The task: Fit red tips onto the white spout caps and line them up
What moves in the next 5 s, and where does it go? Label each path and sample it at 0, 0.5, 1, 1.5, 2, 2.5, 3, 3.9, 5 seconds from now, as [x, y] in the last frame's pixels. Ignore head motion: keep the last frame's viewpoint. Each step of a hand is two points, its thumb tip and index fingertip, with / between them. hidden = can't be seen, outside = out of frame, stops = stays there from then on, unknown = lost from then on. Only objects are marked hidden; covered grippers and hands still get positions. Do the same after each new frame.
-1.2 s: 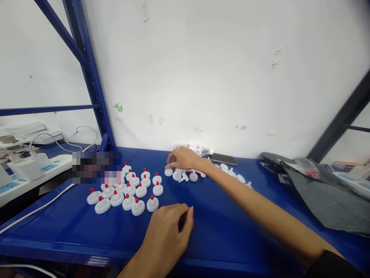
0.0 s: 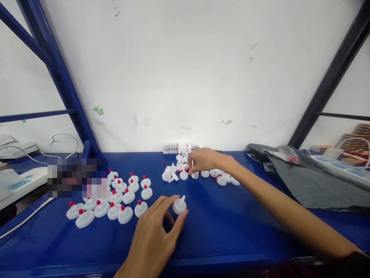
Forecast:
white spout cap: [180, 205] [192, 223] [178, 205] [177, 206] [158, 170] [145, 176] stops
white spout cap: hidden hidden hidden hidden hidden hidden [166, 173] [175, 204] [177, 209]
small red tip: hidden hidden hidden [176, 196] [156, 179] [144, 170] stops
left hand: [184, 208]/[181, 198] [193, 223]/[193, 208] [184, 208]/[181, 198] [183, 209]/[182, 197] [179, 207]/[181, 204] [174, 208]/[178, 195] [170, 203]/[163, 181] [180, 208]/[181, 194] [182, 212]/[185, 200]
right hand: [189, 174]/[193, 172] [197, 174]/[196, 174] [190, 164]/[186, 164] [176, 199]/[171, 199] [156, 166]/[154, 166] [144, 174]/[145, 166] [166, 176]/[165, 171] [216, 174]/[217, 178] [181, 201]/[179, 203]

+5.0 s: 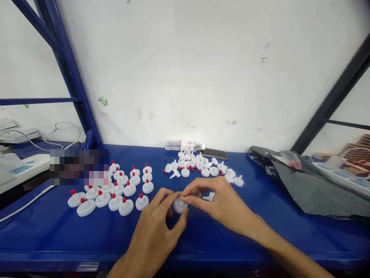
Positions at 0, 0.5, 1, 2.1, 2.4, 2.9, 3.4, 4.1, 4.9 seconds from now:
white spout cap: [210, 197] [210, 197] [210, 197] [190, 213] [185, 211] [187, 210] [184, 209] [188, 199] [149, 211]
white spout cap: [180, 205] [184, 197] [155, 195] [151, 195] stops
small red tip: [182, 195] [185, 188] [154, 187] [151, 188] stops
small red tip: hidden hidden hidden hidden [223, 175] [215, 181] [202, 190] [194, 192] [150, 204]
left hand: [184, 208]/[187, 196] [189, 210]/[182, 203] [189, 222]/[184, 242] [192, 216]/[199, 203] [188, 214]/[190, 201] [190, 214]/[193, 197] [190, 213]/[188, 202] [193, 215]/[183, 210] [192, 240]/[187, 257]
right hand: [185, 197]/[183, 199] [185, 191]/[185, 192] [150, 195]/[152, 191] [198, 197]/[193, 188] [227, 177]/[227, 179] [227, 173]/[225, 178] [205, 192]/[201, 193] [190, 195]/[185, 192] [175, 174]/[171, 169]

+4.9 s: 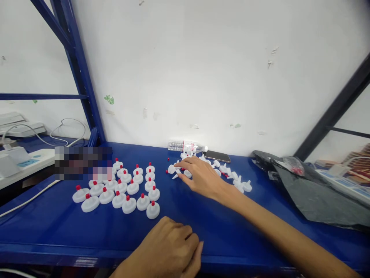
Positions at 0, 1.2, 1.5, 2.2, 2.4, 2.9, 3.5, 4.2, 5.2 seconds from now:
white spout cap: [177, 174] [186, 211] [188, 215] [188, 214] [185, 213] [171, 187] [157, 183] stops
white spout cap: [172, 169] [172, 169] [172, 169] [172, 169] [172, 169] [172, 169] [171, 171] [191, 207] [187, 207]
small red tip: hidden hidden [195, 170] [190, 209] [183, 199] [171, 180] [157, 177] stops
left hand: [194, 241]/[189, 257] [188, 213]/[191, 198] [190, 217]/[192, 202] [190, 222]/[191, 214] [187, 219]/[187, 194] [195, 232]/[193, 246] [192, 226]/[193, 237] [191, 212]/[195, 195] [186, 211]/[188, 210]
right hand: [178, 174]/[174, 169] [195, 170]/[197, 170] [198, 171]/[198, 172] [190, 211]/[185, 209] [189, 213]/[182, 213] [170, 183]/[167, 182] [170, 168]/[172, 168] [215, 180]/[209, 179] [219, 173]/[220, 177]

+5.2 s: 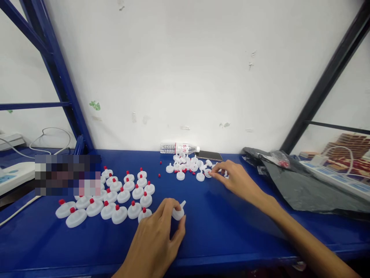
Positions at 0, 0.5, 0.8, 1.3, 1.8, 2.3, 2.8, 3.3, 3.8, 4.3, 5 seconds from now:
white spout cap: [178, 212] [179, 211] [180, 211] [180, 212] [179, 210] [180, 210] [156, 188] stops
white spout cap: [169, 168] [169, 168] [169, 168] [169, 168] [169, 168] [169, 168] [169, 168] [169, 168] [174, 198] [176, 208] [179, 209]
small red tip: [210, 173] [196, 204] [192, 203] [185, 200] [187, 199] [186, 200] [156, 181] stops
small red tip: [159, 176] [159, 176] [159, 176] [159, 176] [159, 176] [159, 176] [159, 176] [159, 176] [159, 176] [159, 176] [168, 187]
left hand: [178, 215]/[179, 214] [179, 216]/[182, 192] [179, 216]/[181, 190] [181, 217]/[182, 190] [183, 216]/[181, 190] [186, 216]/[179, 190] [181, 221]/[184, 230] [182, 221]/[185, 229] [175, 213]/[173, 193] [173, 212]/[178, 190] [179, 215]/[183, 194]
right hand: [210, 173]/[211, 178] [196, 205]/[199, 203] [196, 201]/[194, 204] [187, 200]/[181, 197] [185, 203]/[189, 204] [180, 202]/[180, 204] [152, 185]/[154, 179] [167, 164]/[165, 163] [171, 191]/[170, 191] [160, 165]/[161, 169] [169, 171]/[164, 170]

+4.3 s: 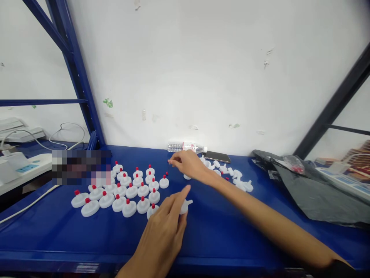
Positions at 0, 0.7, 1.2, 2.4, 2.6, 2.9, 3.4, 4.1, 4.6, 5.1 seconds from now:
white spout cap: [184, 206] [187, 208] [185, 208] [166, 174] stops
white spout cap: [187, 176] [187, 176] [187, 176] [184, 177] [181, 184] [180, 209] [183, 210] [182, 208] [185, 201] [166, 194]
small red tip: [167, 174] [178, 185] [188, 197] [167, 169] stops
small red tip: [168, 161] [168, 161] [168, 161] [168, 161] [168, 161] [168, 161] [173, 171] [188, 199] [175, 192] [165, 187]
left hand: [182, 209]/[188, 188] [188, 213]/[193, 193] [188, 213]/[186, 185] [182, 213]/[188, 202] [182, 211]/[184, 191] [184, 211]/[188, 195] [184, 213]/[189, 195] [183, 211]/[179, 178] [189, 216]/[181, 188] [189, 223]/[190, 235]
right hand: [169, 162]/[169, 167] [177, 169]/[173, 168] [185, 202]/[186, 199] [187, 174]/[188, 174] [183, 179]/[184, 182] [177, 187]/[179, 192] [161, 162]/[163, 156] [187, 192]/[190, 209] [183, 188]/[185, 203] [161, 187]/[162, 191]

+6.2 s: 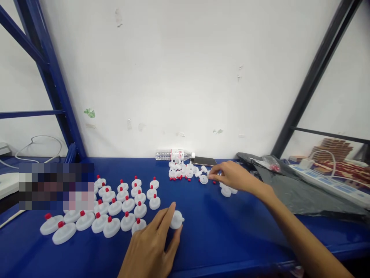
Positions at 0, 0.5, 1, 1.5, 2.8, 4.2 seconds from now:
white spout cap: [176, 220] [178, 223] [178, 222] [178, 223] [177, 222] [170, 191]
small red tip: [214, 182] [214, 182] [214, 182] hidden [185, 228] hidden
right hand: [207, 177]/[208, 181] [215, 180]/[216, 183] [213, 181]/[213, 181] [211, 178]/[208, 177] [188, 230]/[190, 231] [169, 182]/[165, 189]

